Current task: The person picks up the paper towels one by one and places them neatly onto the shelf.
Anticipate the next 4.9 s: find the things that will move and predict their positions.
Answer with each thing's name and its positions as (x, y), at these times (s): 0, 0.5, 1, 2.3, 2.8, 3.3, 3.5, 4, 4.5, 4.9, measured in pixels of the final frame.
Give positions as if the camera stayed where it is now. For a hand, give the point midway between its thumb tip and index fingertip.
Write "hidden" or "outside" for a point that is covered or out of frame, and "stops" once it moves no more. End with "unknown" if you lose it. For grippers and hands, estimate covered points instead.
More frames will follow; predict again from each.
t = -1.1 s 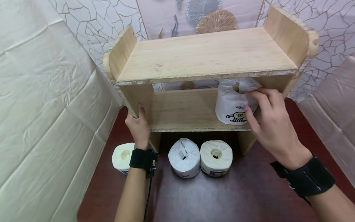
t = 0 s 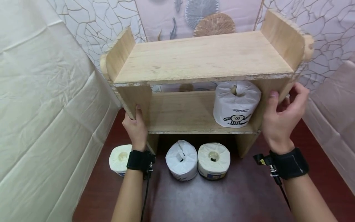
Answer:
left hand: (143, 104) (141, 104) (143, 104) (141, 126) (137, 149) (136, 153) stops
right hand: (282, 85) (269, 86) (271, 85) (269, 86) (271, 85) stops

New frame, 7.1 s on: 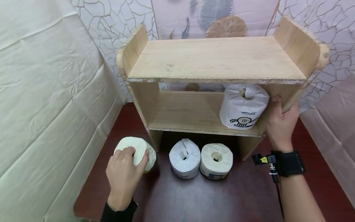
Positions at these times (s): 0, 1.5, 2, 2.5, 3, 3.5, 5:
cream paper roll with a colorful cartoon wrapper and brown base: (136, 155) (151, 142) (156, 133) (159, 126) (163, 118) (164, 111) (167, 109)
left hand: (144, 154) (156, 143) (163, 136) (169, 129) (171, 121) (169, 114) (178, 102)

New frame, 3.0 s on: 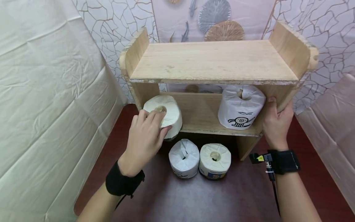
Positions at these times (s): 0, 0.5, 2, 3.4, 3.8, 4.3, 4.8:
cream paper roll with a colorful cartoon wrapper and brown base: (163, 117) (164, 111) (167, 109) stops
left hand: (171, 121) (169, 113) (178, 102) stops

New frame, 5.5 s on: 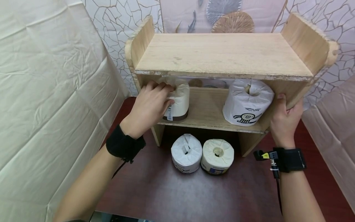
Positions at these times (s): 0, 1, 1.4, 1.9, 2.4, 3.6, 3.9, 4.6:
left hand: (177, 97) (179, 100) (184, 95) (185, 87) (187, 92) (184, 93) (184, 94) (180, 95)

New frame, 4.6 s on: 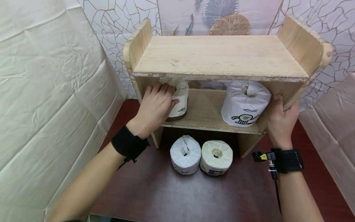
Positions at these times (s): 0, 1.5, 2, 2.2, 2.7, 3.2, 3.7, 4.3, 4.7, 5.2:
left hand: (178, 96) (183, 97) (187, 92) (187, 91) (185, 92) (186, 95) (182, 94) (179, 93) (176, 92) (176, 95)

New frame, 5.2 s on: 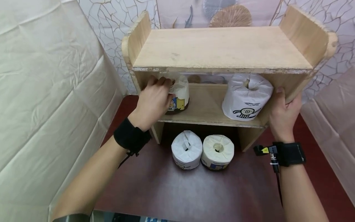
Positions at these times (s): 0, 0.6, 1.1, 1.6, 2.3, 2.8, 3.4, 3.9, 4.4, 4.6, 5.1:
left hand: (176, 90) (175, 92) (175, 92) (174, 90) (154, 83) (142, 78) (147, 75) (147, 78) stops
right hand: (284, 83) (285, 82) (284, 82) (284, 83) (284, 83) (285, 82) (285, 85) (283, 84) (286, 95) (283, 108) (282, 112)

